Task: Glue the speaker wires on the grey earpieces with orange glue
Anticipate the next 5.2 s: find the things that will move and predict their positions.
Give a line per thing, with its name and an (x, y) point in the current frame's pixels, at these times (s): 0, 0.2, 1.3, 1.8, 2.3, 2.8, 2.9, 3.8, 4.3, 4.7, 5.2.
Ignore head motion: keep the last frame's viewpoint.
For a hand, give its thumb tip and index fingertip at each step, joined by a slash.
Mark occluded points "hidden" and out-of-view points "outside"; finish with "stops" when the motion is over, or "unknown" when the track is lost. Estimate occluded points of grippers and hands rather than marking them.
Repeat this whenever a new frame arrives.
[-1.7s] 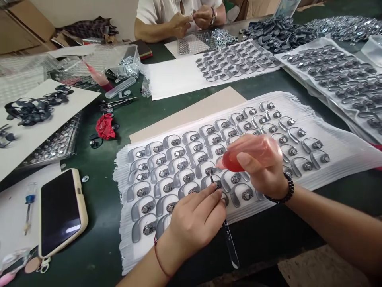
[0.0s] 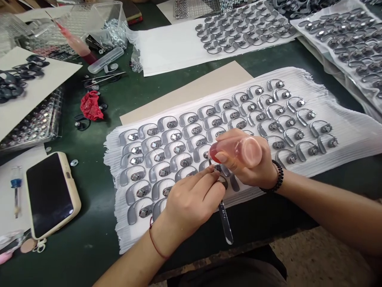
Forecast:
orange glue squeeze bottle: (236, 151) (236, 151) (240, 150) (239, 149) (244, 154) (237, 157) (236, 156) (242, 150) (240, 148) stops
metal tweezers: (221, 203) (221, 202) (216, 202) (184, 179) (176, 168) stops
left hand: (218, 185)/(220, 186) (218, 185)/(220, 187) (210, 183)/(218, 187) (197, 168)/(203, 170) (197, 162)/(195, 165) stops
right hand: (217, 157)/(219, 154) (217, 158)/(218, 155) (216, 157)/(218, 150) (217, 156)/(219, 150) (219, 161)/(221, 159) (213, 167)/(216, 158) (213, 166)/(216, 157) (217, 161)/(221, 156) (217, 157)/(219, 152) (215, 161)/(219, 154) (218, 157)/(219, 149)

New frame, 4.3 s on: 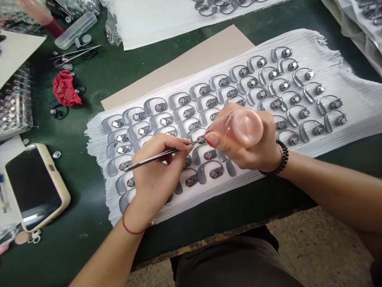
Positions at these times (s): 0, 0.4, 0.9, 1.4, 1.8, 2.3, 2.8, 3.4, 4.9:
orange glue squeeze bottle: (235, 128) (232, 130) (235, 128) (238, 124) (239, 124) (252, 98) (252, 100) (267, 72) (218, 103)
metal tweezers: (160, 156) (160, 156) (160, 156) (159, 156) (158, 157) (160, 157) (157, 156) (103, 170) (193, 162)
left hand: (189, 149)/(187, 153) (189, 149)/(187, 152) (189, 149)/(187, 152) (189, 149)/(186, 153) (187, 148)/(185, 152) (179, 146)/(182, 152) (176, 145)/(178, 151) (151, 139)/(150, 147) (196, 158)/(199, 158)
right hand: (208, 141)/(211, 134) (206, 145)/(211, 138) (209, 140)/(211, 131) (209, 139)/(213, 133) (208, 139)/(216, 136) (227, 103)/(229, 113) (229, 106)/(227, 108) (266, 56)/(232, 93) (195, 118)/(196, 101)

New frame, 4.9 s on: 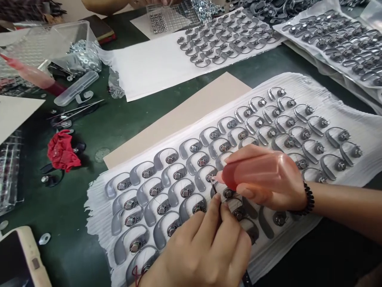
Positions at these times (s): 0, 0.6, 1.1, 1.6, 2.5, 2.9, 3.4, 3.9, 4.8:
orange glue squeeze bottle: (258, 173) (253, 179) (253, 181) (257, 184) (261, 180) (261, 181) (265, 180) (266, 179) (267, 178)
metal tweezers: (231, 234) (231, 236) (230, 235) (229, 235) (229, 236) (225, 235) (183, 228) (180, 225) (175, 227)
left hand: (235, 230)/(235, 225) (233, 231)/(234, 226) (234, 232)/(233, 230) (236, 232)/(233, 229) (234, 231)/(234, 229) (232, 226)/(231, 226) (195, 195)/(200, 216) stops
right hand: (234, 192)/(225, 163) (226, 192)/(228, 177) (227, 193)/(227, 175) (228, 192)/(228, 172) (232, 190)/(231, 168) (231, 189)/(231, 172) (232, 186)/(235, 179) (229, 187)/(236, 180) (234, 187)/(234, 179)

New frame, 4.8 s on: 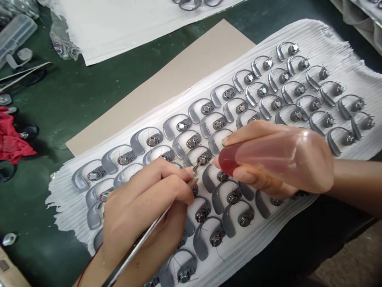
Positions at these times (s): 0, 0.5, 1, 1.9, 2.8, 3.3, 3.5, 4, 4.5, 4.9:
orange glue squeeze bottle: (275, 159) (268, 160) (265, 167) hidden (233, 124) (232, 125) (234, 124) (236, 124) (239, 120) (236, 123)
metal tweezers: (152, 227) (147, 227) (144, 229) (190, 206) (193, 199) (190, 197) stops
left hand: (182, 186)/(188, 208) (186, 181)/(186, 207) (184, 181)/(185, 205) (195, 190)/(197, 191) (204, 194)/(202, 194) (199, 187)/(201, 187) (198, 187)/(199, 189) (197, 186)/(196, 188) (197, 188)/(198, 188) (194, 185)/(197, 189)
right hand: (229, 171)/(230, 162) (222, 176)/(228, 168) (221, 188)/(225, 165) unknown

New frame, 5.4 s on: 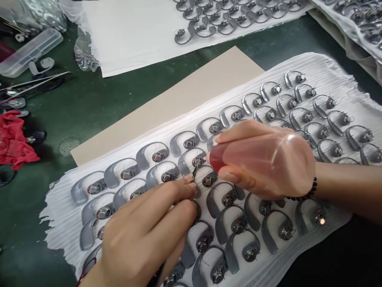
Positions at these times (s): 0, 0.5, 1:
metal tweezers: (175, 226) (153, 224) (150, 227)
right hand: (217, 170)/(220, 156) (216, 179)/(215, 157) (220, 176)/(217, 155)

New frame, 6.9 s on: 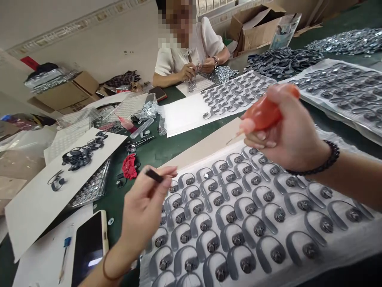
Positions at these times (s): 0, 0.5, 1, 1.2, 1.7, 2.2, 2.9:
orange glue squeeze bottle: (269, 109) (228, 139) (226, 142) (226, 143) (221, 158) (221, 165) (222, 165)
right hand: (277, 84)/(266, 121) (223, 131)/(221, 147) (221, 136)/(216, 151) (221, 138)/(217, 152) (209, 166)/(214, 168) (209, 176)/(213, 173) (209, 174)/(214, 172)

